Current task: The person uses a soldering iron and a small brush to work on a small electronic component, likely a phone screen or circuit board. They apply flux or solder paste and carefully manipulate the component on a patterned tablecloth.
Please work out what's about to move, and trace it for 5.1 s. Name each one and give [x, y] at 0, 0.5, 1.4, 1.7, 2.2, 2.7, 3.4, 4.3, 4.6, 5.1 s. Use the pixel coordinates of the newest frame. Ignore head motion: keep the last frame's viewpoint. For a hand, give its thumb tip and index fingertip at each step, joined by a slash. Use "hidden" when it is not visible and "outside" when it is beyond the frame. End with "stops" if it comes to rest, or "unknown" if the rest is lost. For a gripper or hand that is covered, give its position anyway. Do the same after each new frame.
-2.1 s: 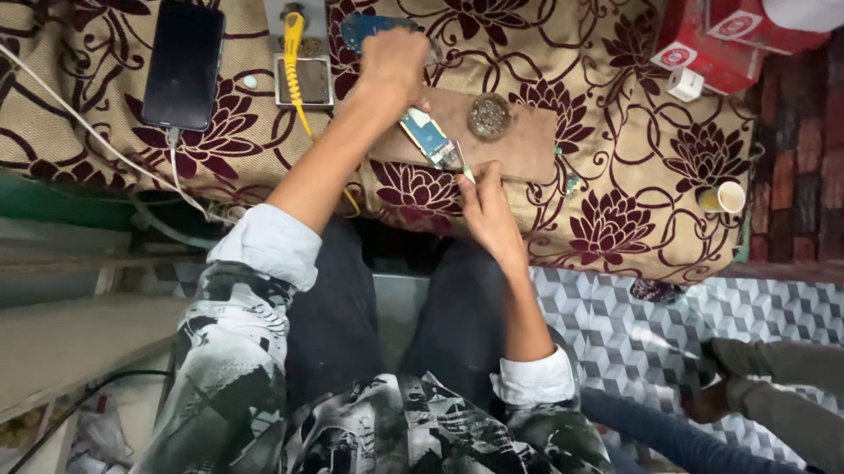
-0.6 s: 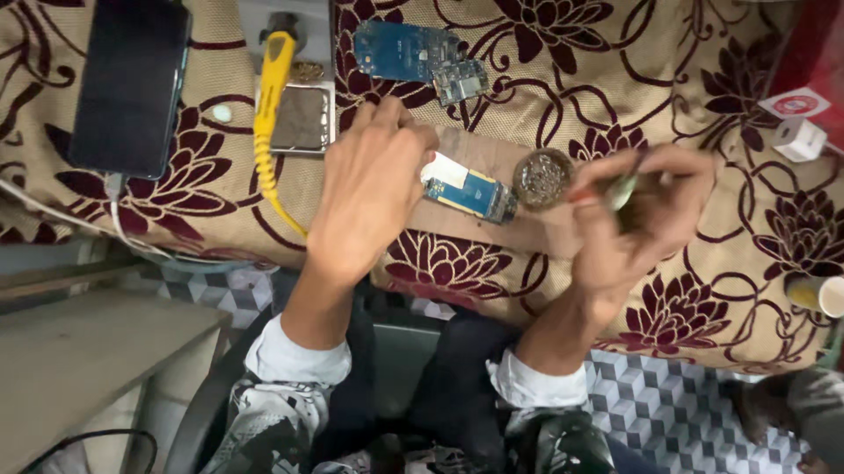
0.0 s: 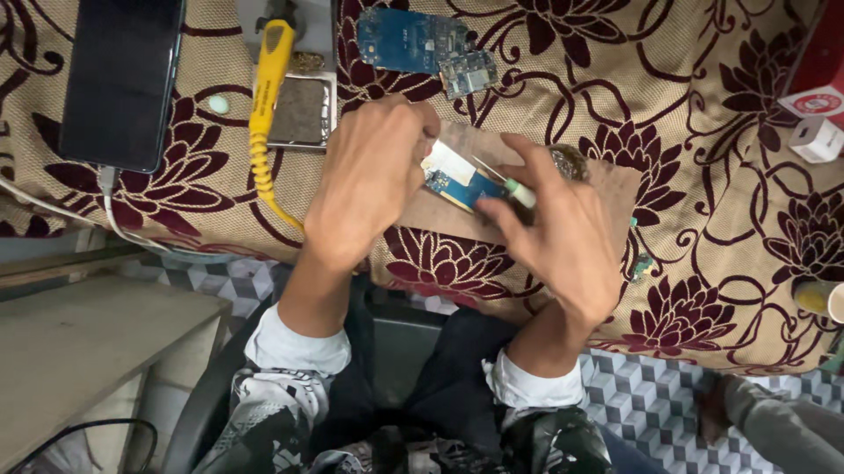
green and white screwdriver: [520, 192] [549, 201] [599, 195] [597, 195] [578, 205] [579, 196] [575, 205] [555, 263] [654, 242] [593, 192]
narrow blue L-shaped circuit board: [460, 182] [487, 199] [547, 198] [545, 202] [535, 219] [567, 227] [526, 222] [501, 265] [505, 176] [543, 148]
small LCD screen: hidden [449, 187] [493, 221] [493, 225] [486, 235] [491, 235] [479, 231] [468, 255] [476, 205] [493, 183]
left hand: [417, 153]/[430, 125] [445, 117]/[433, 119] [476, 203]/[486, 183] [470, 210]/[489, 199] [467, 217]/[491, 203] [478, 212]/[496, 198] [471, 212]/[484, 203] [450, 251]/[454, 245] [462, 187]/[468, 178] [483, 156]/[476, 126]
right hand: [485, 204]/[510, 136] [491, 217]/[542, 161] [556, 225]/[613, 168] [558, 230]/[606, 170] [550, 244]/[573, 176] [537, 258]/[566, 166] [519, 247]/[556, 162] [513, 284]/[529, 230] [561, 267]/[636, 171] [527, 187]/[568, 143]

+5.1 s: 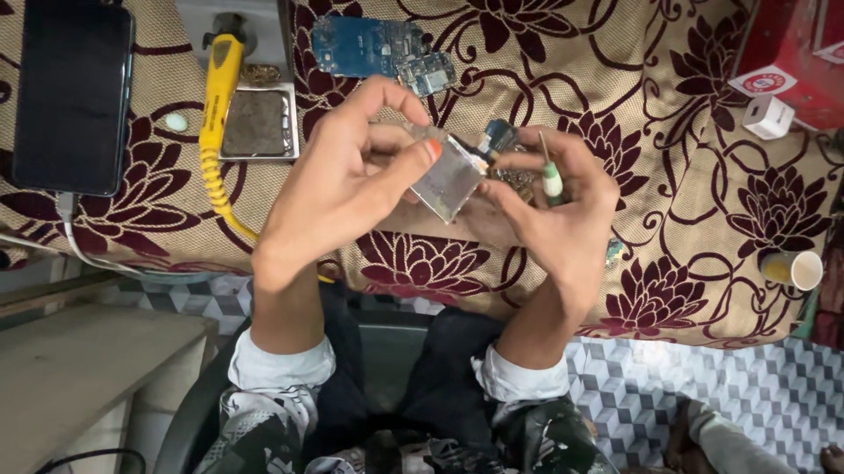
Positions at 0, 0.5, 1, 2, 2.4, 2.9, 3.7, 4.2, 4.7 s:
green and white screwdriver: [551, 179] [562, 177] [547, 188] [563, 193] [541, 184] [569, 178] [724, 217] [455, 213] [695, 236]
narrow blue L-shaped circuit board: [496, 140] [509, 132] [466, 216] [465, 196] [465, 187] [513, 191] [654, 175] [407, 183] [405, 191]
small LCD screen: [447, 178] [488, 189] [487, 149] [461, 157] [493, 153] [479, 131] [454, 94] [489, 93] [489, 93]
left hand: [434, 152]/[424, 124] [442, 194]/[458, 137] [462, 151]/[452, 105] [435, 150]/[436, 127] [455, 150]/[451, 123] [430, 149]/[431, 117] [387, 102]/[409, 23] [287, 176]/[263, 132] [384, 212]/[372, 178]
right hand: [488, 179]/[523, 132] [513, 176]/[544, 117] [484, 197]/[520, 124] [486, 183]/[548, 116] [478, 181]/[521, 123] [508, 195]/[545, 134] [641, 182]/[743, 157] [427, 200]/[449, 139] [623, 190]/[682, 172]

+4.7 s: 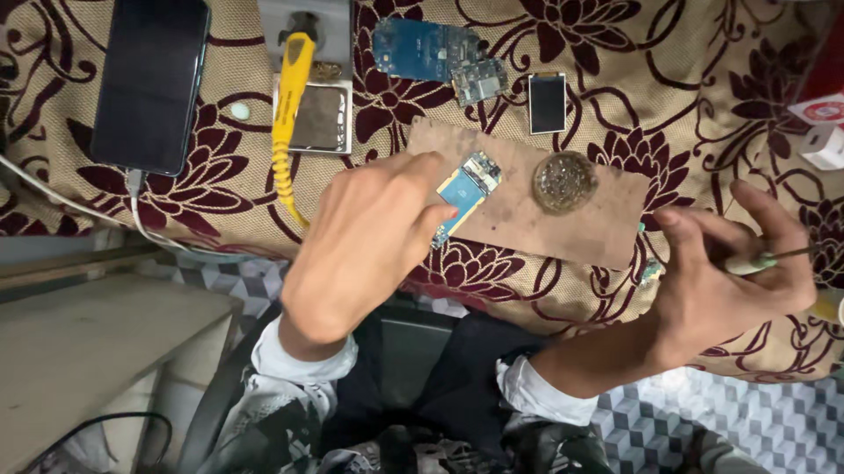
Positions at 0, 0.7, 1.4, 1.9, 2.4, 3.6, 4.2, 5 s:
green and white screwdriver: [752, 263] [661, 210] [515, 244] [489, 227] [497, 213] [502, 200] [527, 236] [749, 146]
narrow blue L-shaped circuit board: [464, 195] [477, 191] [466, 209] [475, 193] [473, 183] [484, 192] [442, 211] [431, 193]
left hand: [441, 214]/[433, 180] [446, 219]/[472, 131] [447, 201]/[449, 146] [456, 172]/[455, 136] [465, 201]/[457, 107] [470, 208]/[448, 51] [406, 201]/[418, 88] [326, 274]/[323, 235]
right hand: [677, 211]/[742, 198] [650, 234]/[671, 205] [520, 259]/[524, 238] [486, 238]/[505, 230] [495, 222]/[525, 222] [505, 213]/[517, 206] [532, 244]/[532, 225] [751, 154]/[763, 135]

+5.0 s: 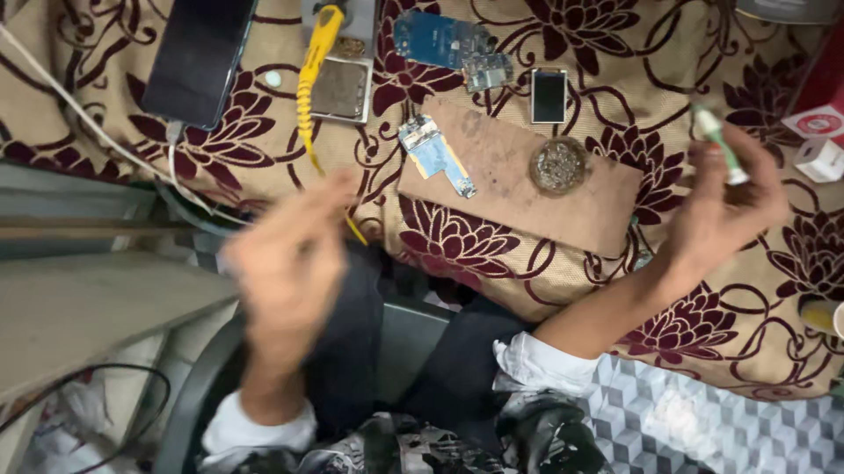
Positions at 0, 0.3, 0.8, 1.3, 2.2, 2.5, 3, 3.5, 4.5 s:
small pale green oval piece: [273, 78] [273, 78] [273, 78] [266, 85] [450, 317] [465, 409] hidden hidden hidden
left hand: [333, 199]/[334, 165] [301, 166]/[274, 145] [279, 203]/[274, 191] [272, 84]/[267, 65] [397, 227]/[503, 233] [381, 231]/[560, 238] [472, 291]/[485, 284] [427, 180]/[391, 156] [378, 205]/[372, 132]
right hand: [718, 143]/[728, 126] [732, 143]/[743, 136] [718, 145]/[721, 132] [715, 142]/[728, 137] [739, 148]/[737, 139] [732, 149]/[731, 145] [726, 161]/[722, 151] [731, 153]/[733, 149] [733, 157]/[732, 151]

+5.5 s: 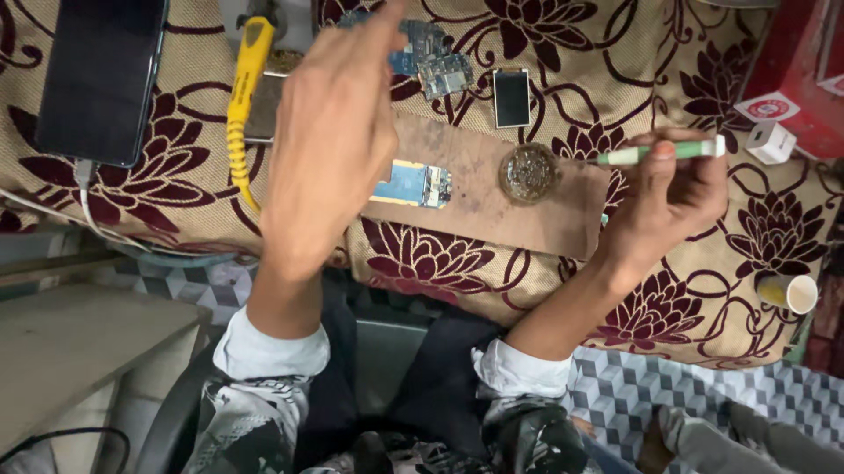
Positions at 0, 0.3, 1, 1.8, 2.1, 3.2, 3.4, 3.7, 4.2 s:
green and white screwdriver: [640, 155] [664, 155] [672, 165] [692, 171] [716, 188] [709, 189] [710, 189] [676, 171] [652, 166]
narrow blue L-shaped circuit board: [407, 183] [407, 183] [394, 173] [367, 189] [506, 47] [538, 55] stops
small circuit board with metal shields: [446, 75] [446, 75] [446, 75] [446, 75] [446, 73] [447, 64] [427, 83] [420, 163] [432, 187]
left hand: [373, 89]/[389, 19] [377, 122]/[365, 67] [380, 149]/[361, 116] [335, 161]/[345, 129] [485, 13]/outside [417, 60]/[382, 5] [397, 69]/[355, 11] [388, 151]/[355, 88] [306, 170]/[319, 136]
right hand: [667, 146]/[666, 137] [700, 141]/[701, 139] [709, 147]/[712, 151] [726, 157]/[726, 157] [756, 176]/[751, 173] [752, 178]/[743, 175] [753, 177]/[743, 175] [704, 155]/[705, 155] [677, 152]/[690, 149]

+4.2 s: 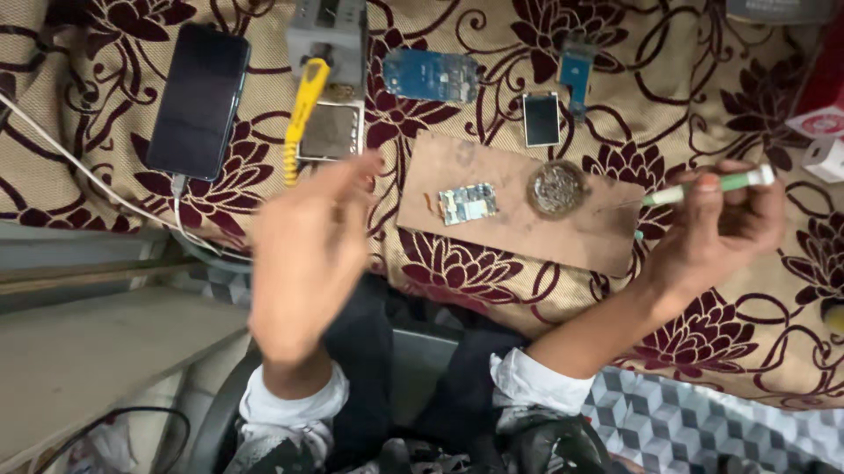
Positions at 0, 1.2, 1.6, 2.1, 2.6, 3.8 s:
green and white screwdriver: [683, 192] [700, 253] [713, 256] [601, 217] [554, 215] [546, 228]
left hand: [364, 184]/[377, 156] [410, 188]/[412, 153] [424, 187]/[417, 152] [411, 194]/[418, 162] [421, 213]/[426, 182] [441, 229]/[453, 148]
right hand: [708, 179]/[722, 176] [752, 274]/[731, 241] [752, 269]/[729, 243] [623, 215]/[640, 203] [567, 206]/[589, 199] [561, 230]/[578, 221]

